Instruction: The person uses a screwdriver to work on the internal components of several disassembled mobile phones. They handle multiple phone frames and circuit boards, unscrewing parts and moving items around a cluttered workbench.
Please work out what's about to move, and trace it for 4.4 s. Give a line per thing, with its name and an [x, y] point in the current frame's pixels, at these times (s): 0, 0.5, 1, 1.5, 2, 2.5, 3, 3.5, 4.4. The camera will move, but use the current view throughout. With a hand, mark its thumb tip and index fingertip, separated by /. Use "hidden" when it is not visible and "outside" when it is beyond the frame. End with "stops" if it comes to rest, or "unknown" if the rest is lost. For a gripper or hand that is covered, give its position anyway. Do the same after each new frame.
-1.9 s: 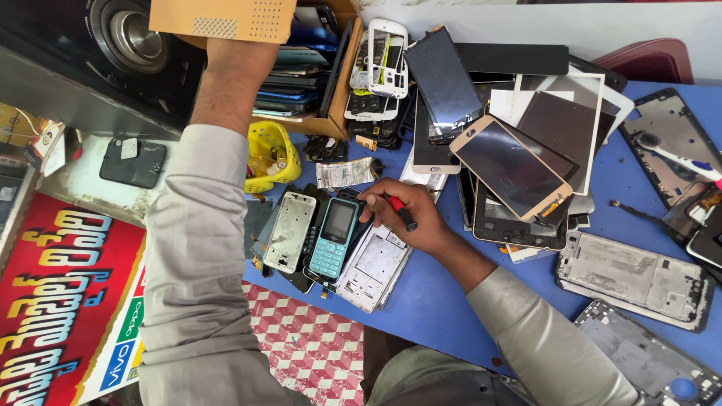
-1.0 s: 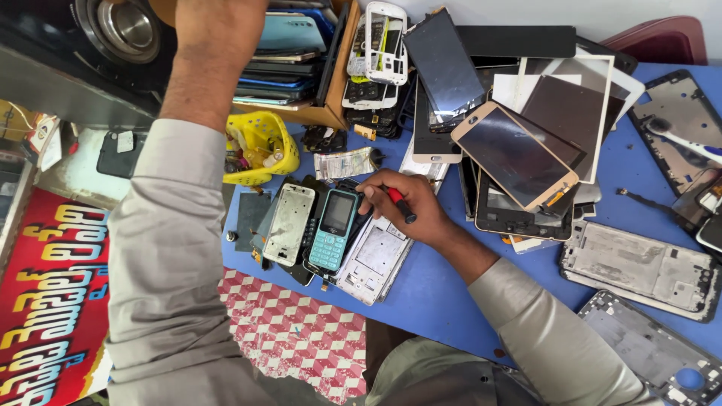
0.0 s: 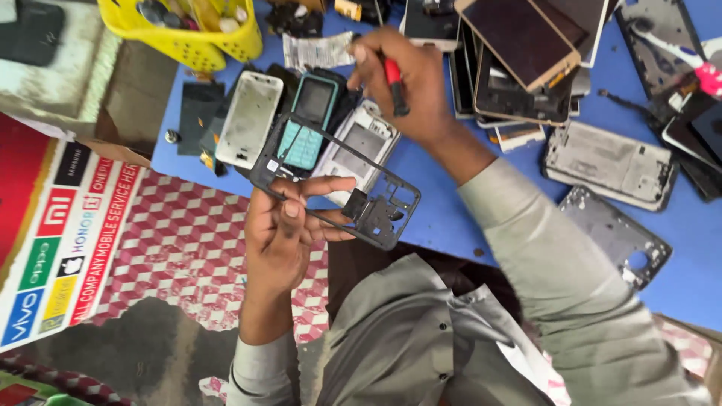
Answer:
red-handled screwdriver: [393, 71] [508, 241] [533, 234] [572, 268] [541, 268] [529, 253] [529, 256] [544, 254] [526, 246]
black plastic phone mid-frame: [335, 180] [412, 212] [459, 206] [459, 206] [461, 206] [461, 206] [463, 215] [471, 203] [470, 208]
small black adhesive film piece: [357, 205] [429, 234] [476, 224] [473, 220] hidden hidden hidden hidden [494, 219]
left hand: [291, 199]/[298, 200] [380, 224]/[382, 222] [412, 240]/[387, 237] [469, 235]/[456, 202] [475, 235]/[468, 219] [479, 238]/[491, 219] [496, 251]/[487, 252] [481, 244]/[492, 214] [470, 242]/[472, 203]
right hand: [355, 51]/[351, 50] [465, 245]/[470, 209] [515, 227]/[505, 206] [528, 247]/[538, 236] [513, 264]/[516, 232] [510, 255]/[504, 219] [509, 256]/[501, 223] [493, 247]/[516, 221] [484, 226]/[509, 222]

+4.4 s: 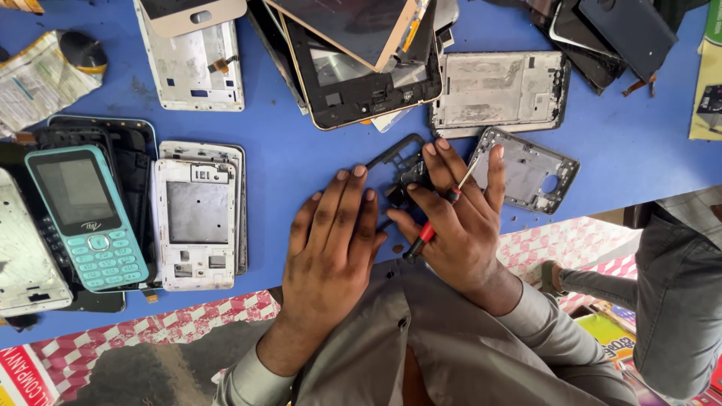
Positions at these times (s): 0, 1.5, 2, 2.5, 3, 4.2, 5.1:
red-handled screwdriver: [441, 214] [448, 213] [443, 213] [451, 217] [457, 216] [477, 207] [479, 213]
small black adhesive film piece: [399, 195] hidden hidden hidden [415, 196] [428, 186] [430, 189]
left hand: [384, 234]/[369, 192] [365, 241]/[361, 198] [401, 227]/[373, 169] [397, 227]/[376, 174] [399, 230]/[391, 171] [398, 230]/[390, 169] [398, 236]/[390, 173]
right hand: [392, 206]/[415, 192] [387, 224]/[423, 190] [402, 198]/[419, 202] [413, 194]/[431, 212] [423, 188]/[436, 204] [446, 178]/[453, 190] [452, 180]/[460, 195]

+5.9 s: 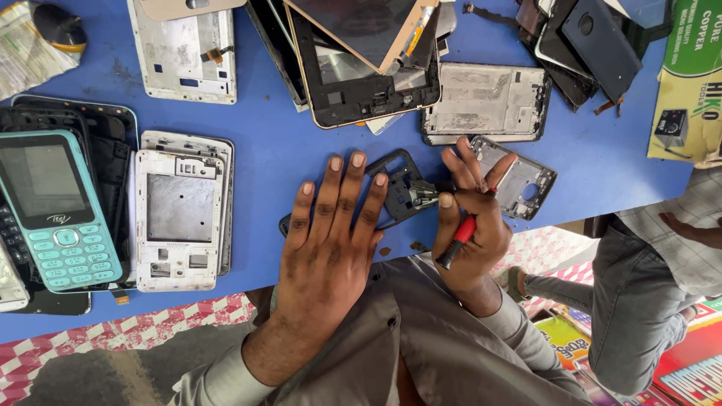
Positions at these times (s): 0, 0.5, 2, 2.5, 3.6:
red-handled screwdriver: [470, 220] [477, 222] [499, 227] [450, 253] [457, 231]
small black adhesive film piece: [425, 193] [431, 194] [464, 184] [400, 219] [412, 242]
left hand: [384, 235]/[377, 173] [384, 234]/[378, 171] [382, 235]/[377, 172] [411, 269]/[384, 236] [402, 261]/[402, 232]
right hand: [447, 189]/[454, 201] [455, 194]/[459, 200] [480, 209]/[486, 208] [408, 233]/[421, 233] [419, 232]/[426, 224]

